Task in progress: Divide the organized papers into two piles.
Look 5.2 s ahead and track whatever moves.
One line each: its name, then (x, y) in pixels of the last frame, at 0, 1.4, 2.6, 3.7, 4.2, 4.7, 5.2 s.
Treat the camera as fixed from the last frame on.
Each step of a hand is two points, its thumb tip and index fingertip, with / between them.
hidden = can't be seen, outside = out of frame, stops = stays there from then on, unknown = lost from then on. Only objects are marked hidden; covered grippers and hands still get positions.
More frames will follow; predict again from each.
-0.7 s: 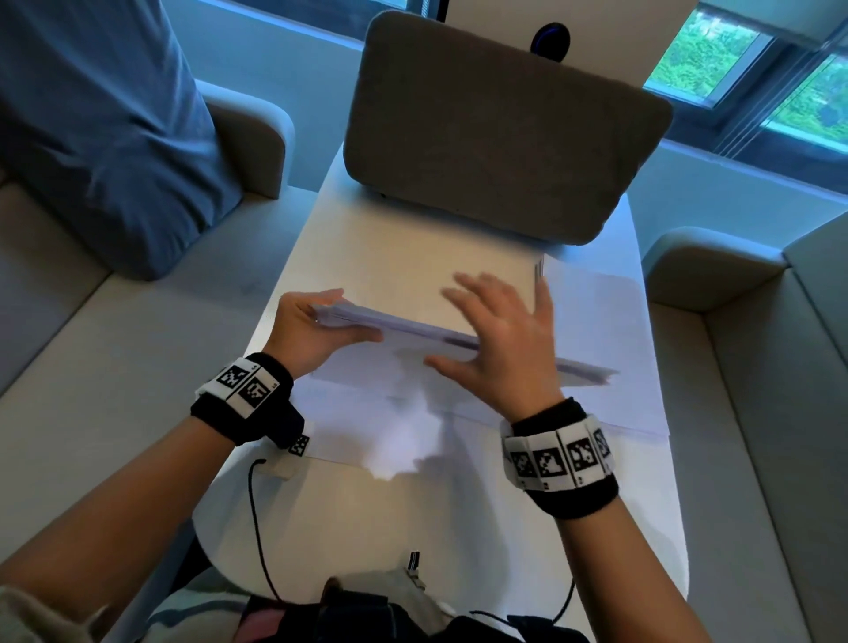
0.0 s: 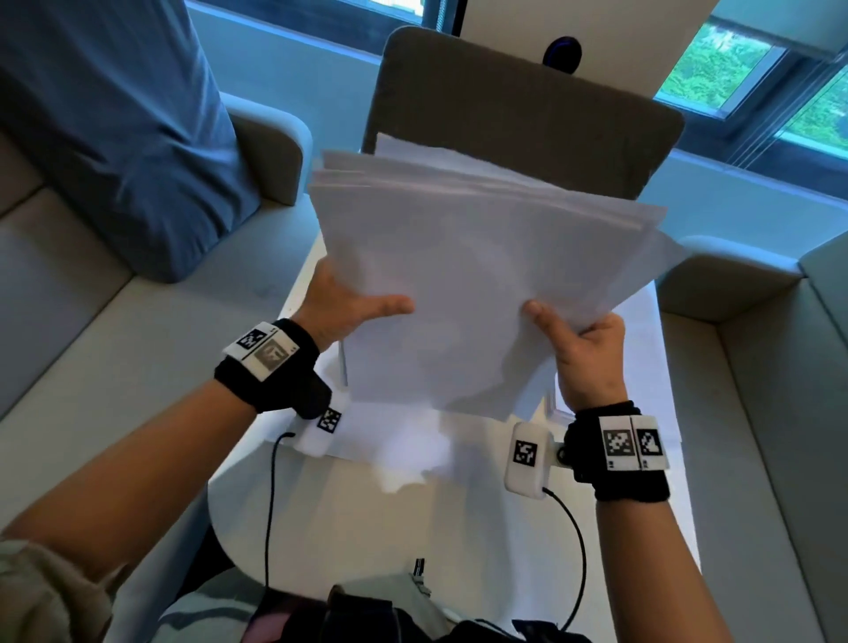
stack of white paper sheets: (466, 281) (458, 326) (389, 393) (444, 343) (443, 349) (435, 316) (460, 302)
left hand: (417, 307)/(392, 260) (450, 274)/(410, 180) (321, 373)/(295, 348) (355, 322)/(343, 304) (376, 328)/(356, 316) (431, 304)/(424, 280) (426, 292)/(404, 254)
right hand: (530, 306)/(536, 299) (505, 327)/(522, 316) (450, 397)/(466, 404) (521, 340)/(528, 336) (511, 343)/(532, 337) (453, 321)/(452, 340) (510, 320)/(514, 314)

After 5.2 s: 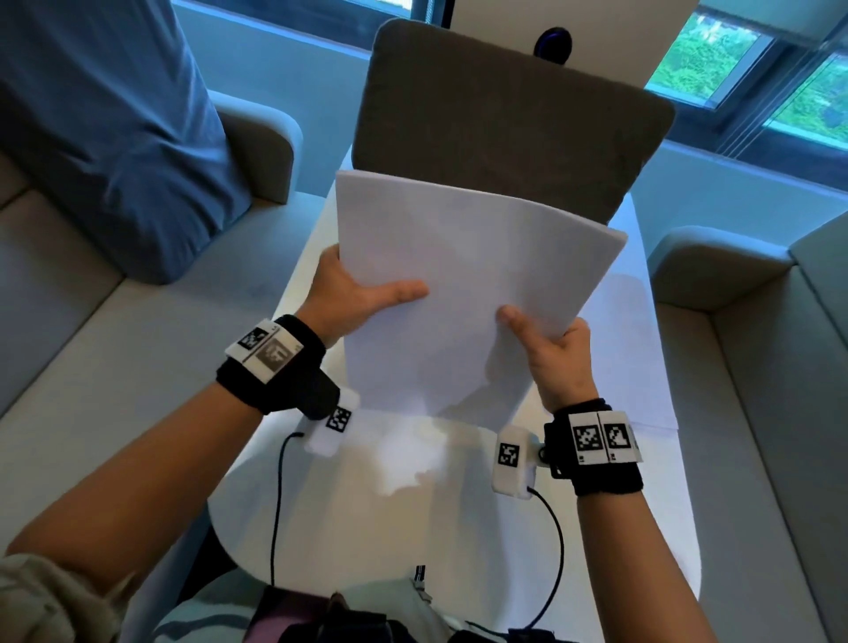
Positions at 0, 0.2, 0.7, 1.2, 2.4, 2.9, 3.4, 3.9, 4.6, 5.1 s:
stack of white paper sheets: (457, 294) (473, 281) (468, 307) (463, 320) (620, 330) (609, 337) (602, 340) (606, 341) (597, 342) (589, 347)
left hand: (423, 284)/(400, 247) (446, 261)/(419, 231) (449, 246)/(423, 233) (441, 304)/(417, 276) (580, 361)/(562, 358) (575, 370)/(564, 367) (559, 370)/(543, 356) (563, 362)/(560, 370) (551, 300)/(534, 298) (583, 299)/(551, 307)
right hand: (507, 311)/(512, 306) (518, 301)/(542, 294) (522, 279)/(549, 268) (502, 316)/(532, 290) (691, 371)/(680, 383) (676, 372)/(666, 381) (675, 384)/(672, 379) (675, 389)/(675, 398) (674, 338)/(680, 349) (641, 316)/(648, 329)

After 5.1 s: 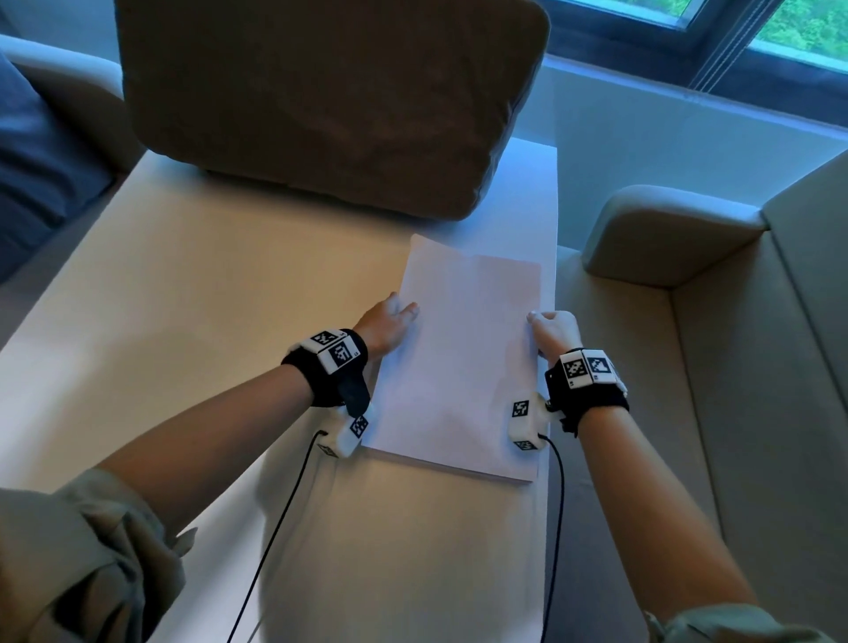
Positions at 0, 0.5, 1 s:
left hand: (426, 301)/(404, 308) (409, 301)/(396, 312) (410, 340)/(400, 356)
right hand: (529, 314)/(532, 333) (538, 311)/(535, 329) (529, 361)/(537, 363)

